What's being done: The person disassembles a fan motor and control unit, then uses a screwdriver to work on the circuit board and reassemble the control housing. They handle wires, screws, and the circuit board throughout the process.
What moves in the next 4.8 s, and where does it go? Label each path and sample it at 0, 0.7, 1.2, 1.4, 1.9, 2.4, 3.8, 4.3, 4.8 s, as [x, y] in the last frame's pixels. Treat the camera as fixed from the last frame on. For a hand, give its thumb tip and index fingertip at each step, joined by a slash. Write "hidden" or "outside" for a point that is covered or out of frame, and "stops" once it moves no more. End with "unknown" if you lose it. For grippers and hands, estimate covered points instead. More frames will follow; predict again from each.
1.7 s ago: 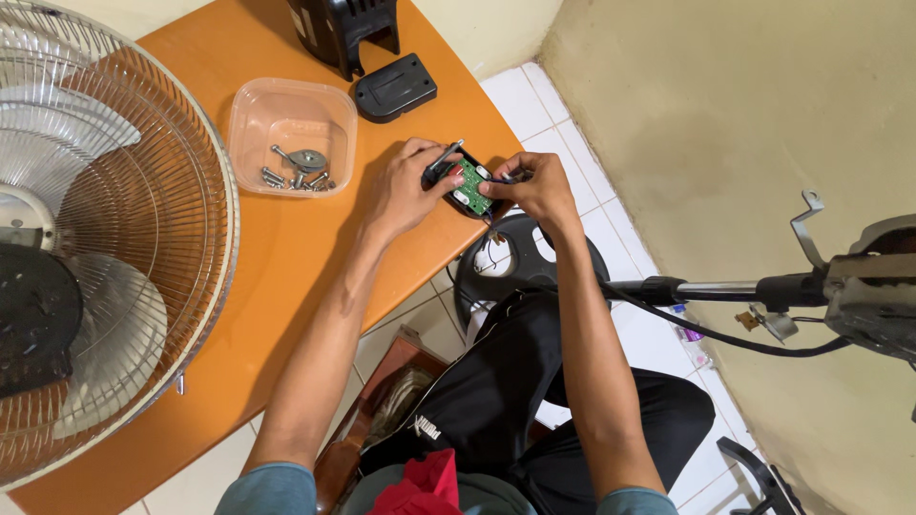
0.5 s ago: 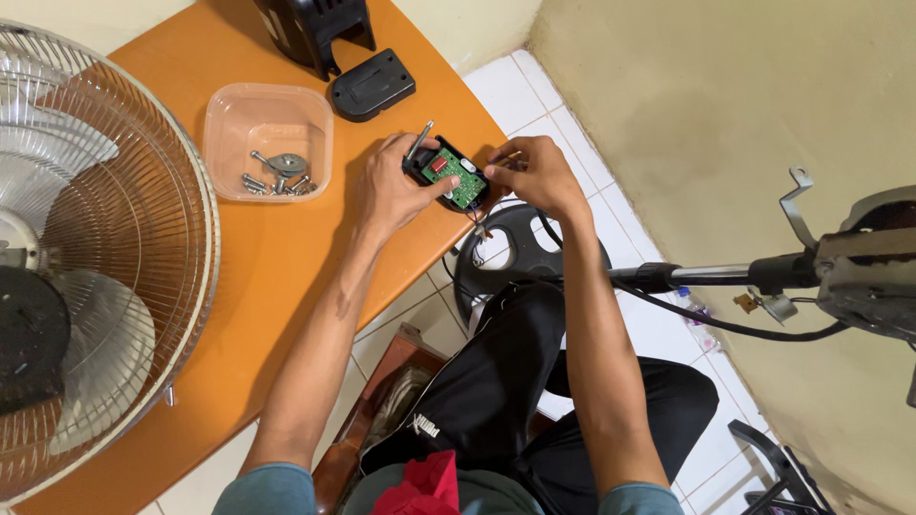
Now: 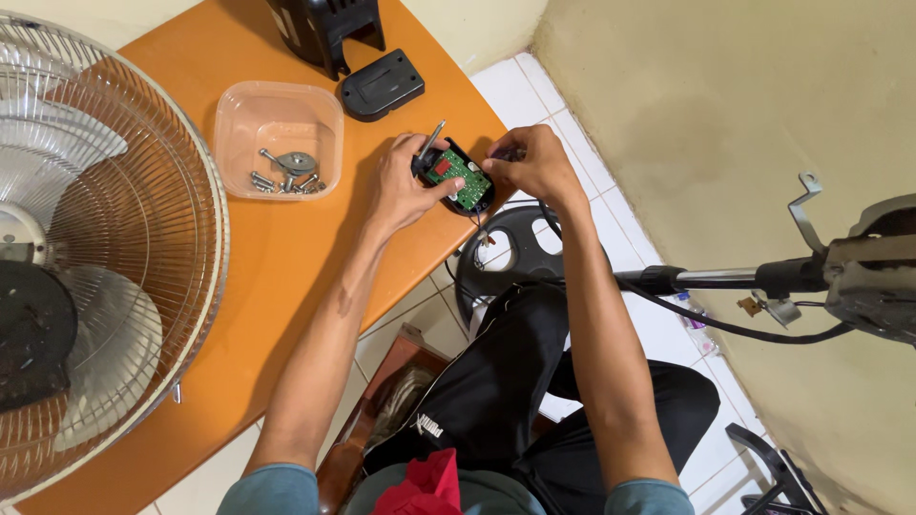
green circuit board with wires: [461, 179] [458, 182] [460, 187] [463, 187] [490, 159] [473, 161] [458, 167] stops
left hand: [462, 184]/[440, 150] [461, 188]/[443, 149] [431, 155]/[433, 145] [425, 162]/[437, 139] [438, 178]/[435, 156] [432, 155]/[429, 131] [439, 182]/[429, 135] [444, 177]/[425, 134] [446, 190]/[437, 132]
right hand: [486, 166]/[496, 155] [493, 183]/[496, 175] [491, 178]/[495, 170] [494, 169]/[498, 164] [527, 145]/[531, 145] [513, 142]/[516, 146] [480, 173]/[484, 181] stops

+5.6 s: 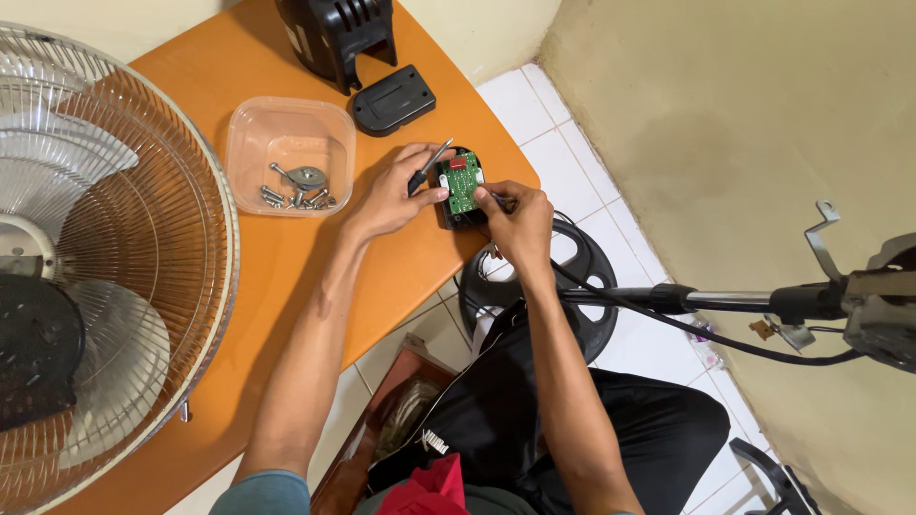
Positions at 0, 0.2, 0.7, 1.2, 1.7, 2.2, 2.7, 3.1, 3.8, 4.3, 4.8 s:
green circuit board with wires: [461, 183] [465, 184] [467, 181] [463, 182] [463, 182] [466, 183] [466, 182] [465, 181] [462, 180] [477, 174] [488, 170]
left hand: [450, 197]/[449, 151] [450, 196]/[450, 152] [448, 199]/[445, 152] [449, 199]/[444, 149] [450, 190]/[437, 140] [447, 201]/[442, 150] [448, 200]/[443, 155] [450, 201]/[440, 144] [445, 203]/[439, 156] [459, 192]/[425, 130] [454, 207]/[434, 136]
right hand: [482, 192]/[486, 189] [488, 194]/[489, 189] [491, 189]/[489, 185] [489, 194]/[494, 195] [486, 195]/[495, 198] [492, 194]/[499, 197] [490, 193]/[499, 198] [488, 192]/[496, 194] [487, 190]/[493, 191] [507, 181]/[510, 183] [517, 176]/[517, 182]

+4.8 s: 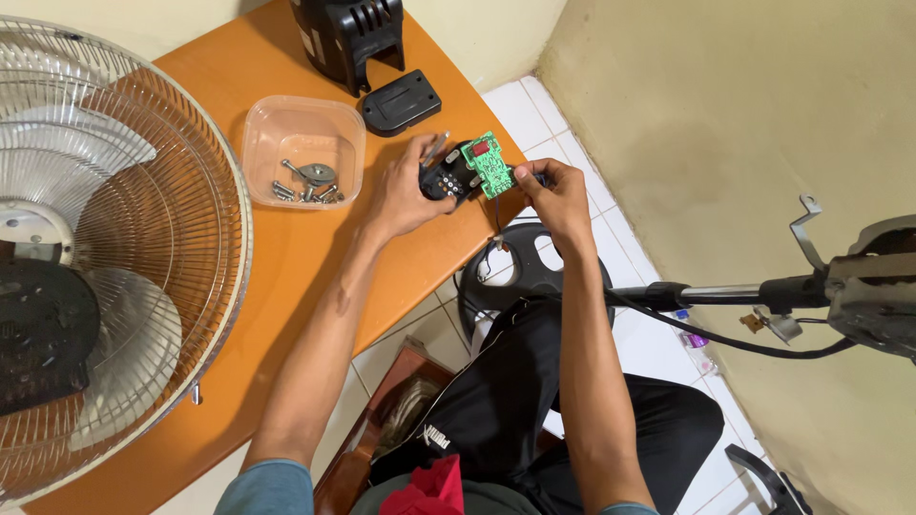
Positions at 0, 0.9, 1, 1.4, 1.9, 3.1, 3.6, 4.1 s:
green circuit board with wires: [488, 164] [471, 175] stops
left hand: [456, 200]/[436, 132] [424, 183]/[425, 134] [428, 177]/[420, 127] [437, 176]/[421, 125] [436, 172]/[420, 125] [447, 168]/[440, 140] [456, 178]/[440, 149] [457, 178]/[444, 161]
right hand: [516, 170]/[517, 176] [500, 173]/[508, 174] [499, 173]/[506, 175] [498, 170]/[503, 174] [491, 171]/[496, 175] [489, 178]/[502, 178] [496, 179]/[498, 172] [499, 187]/[498, 170]

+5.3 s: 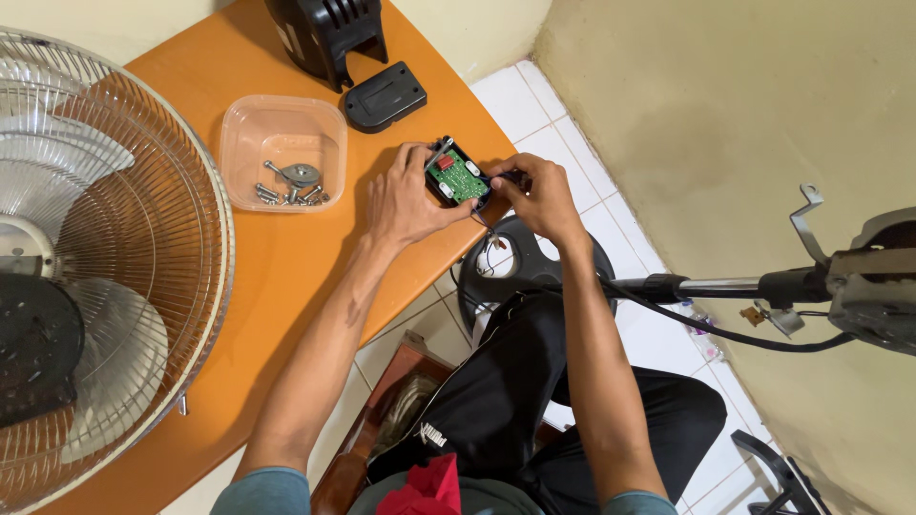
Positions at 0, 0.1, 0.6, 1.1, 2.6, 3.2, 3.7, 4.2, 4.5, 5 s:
left hand: [471, 206]/[428, 155] [470, 206]/[429, 155] [467, 204]/[429, 147] [467, 200]/[433, 156] [464, 193]/[436, 158] [467, 202]/[437, 159] [455, 178]/[435, 159] [450, 176]/[432, 159] [449, 175]/[432, 161] [443, 163]/[429, 164]
right hand: [493, 182]/[493, 170] [494, 182]/[495, 171] [493, 186]/[493, 176] [494, 173]/[499, 177] [488, 214]/[492, 196] [487, 244]/[493, 200] [483, 195]/[491, 183] [469, 204]/[491, 196] [473, 200]/[494, 190] [480, 202]/[499, 188]

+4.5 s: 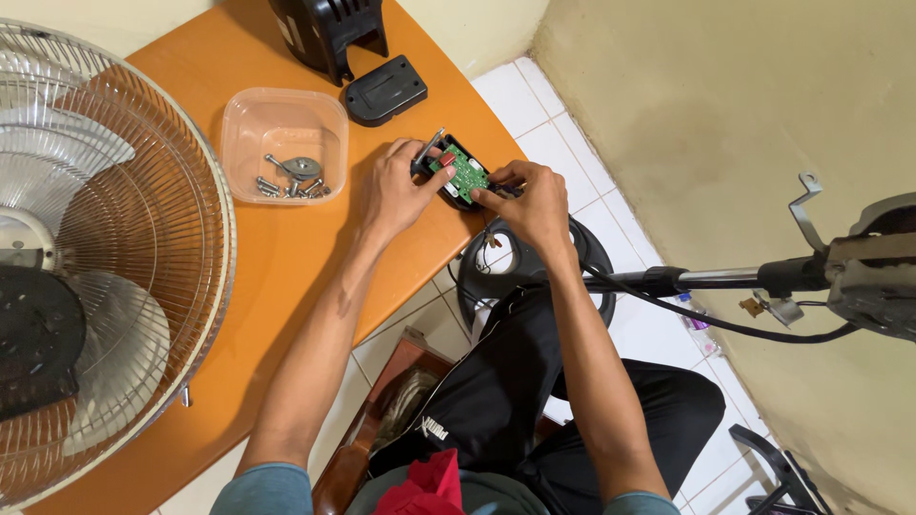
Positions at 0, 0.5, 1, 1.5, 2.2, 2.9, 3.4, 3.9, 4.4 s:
left hand: [451, 169]/[434, 155] [445, 157]/[431, 159] [433, 161]/[437, 153] [451, 169]/[435, 156] [459, 175]/[430, 167] [455, 174]/[439, 156] [474, 187]/[433, 162] [475, 186]/[428, 151] [480, 199]/[435, 142]
right hand: [475, 194]/[496, 184] [482, 196]/[501, 182] [485, 195]/[498, 185] [487, 189]/[496, 176] [491, 179]/[493, 176] [484, 221]/[484, 211] [484, 207]/[503, 179] [495, 187]/[496, 177] [492, 176]/[498, 174]

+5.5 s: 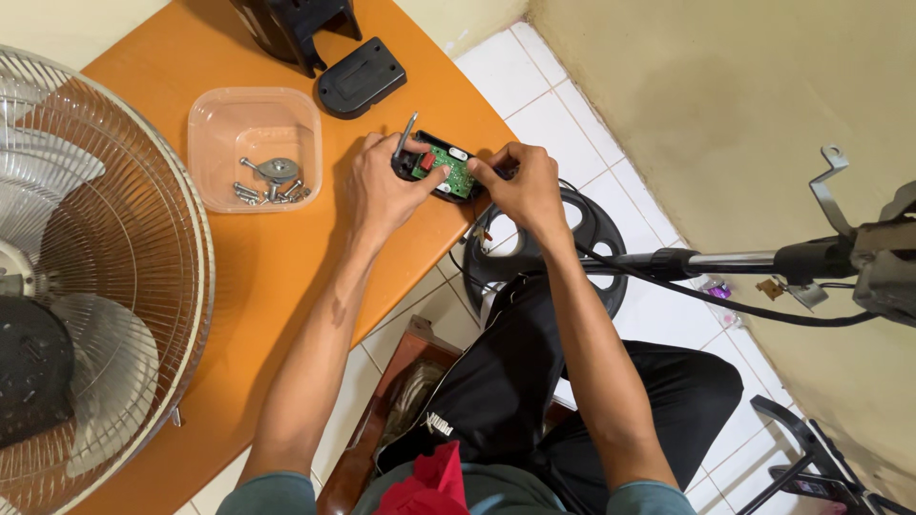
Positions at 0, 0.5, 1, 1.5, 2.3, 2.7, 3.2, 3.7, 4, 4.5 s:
green circuit board with wires: [447, 170] [447, 169] [447, 170] [449, 168] [442, 170] [439, 172] [419, 190] [398, 208] [373, 236] [367, 236]
black control housing tray: [445, 169] [445, 169] [445, 170] [448, 168] [441, 170] [438, 173] [419, 191] [401, 211] [373, 236] [366, 237]
black-handled screwdriver: [404, 142] [405, 138] [396, 135] [400, 135] [400, 133] [404, 133] [414, 118] [360, 180] [325, 213] [313, 214]
clear plastic container of screws: [255, 150] [255, 150] [255, 150] [255, 150] [255, 150] [255, 150] [255, 150] [255, 150] [255, 148] [324, 116]
left hand: [445, 173]/[421, 153] [442, 168]/[422, 149] [440, 173]/[417, 148] [444, 173]/[420, 147] [448, 171]/[419, 137] [446, 173]/[417, 139] [428, 158]/[413, 148] [402, 208]/[360, 190] [376, 234]/[336, 211] [374, 239]/[337, 206]
right hand: [472, 168]/[491, 171] [468, 181]/[495, 170] [467, 178]/[488, 159] [460, 181]/[494, 163] [453, 187]/[484, 182] [455, 184]/[492, 175] [356, 154]/[364, 147] [345, 131]/[352, 136] [314, 144]/[337, 143] [379, 124]/[385, 137]

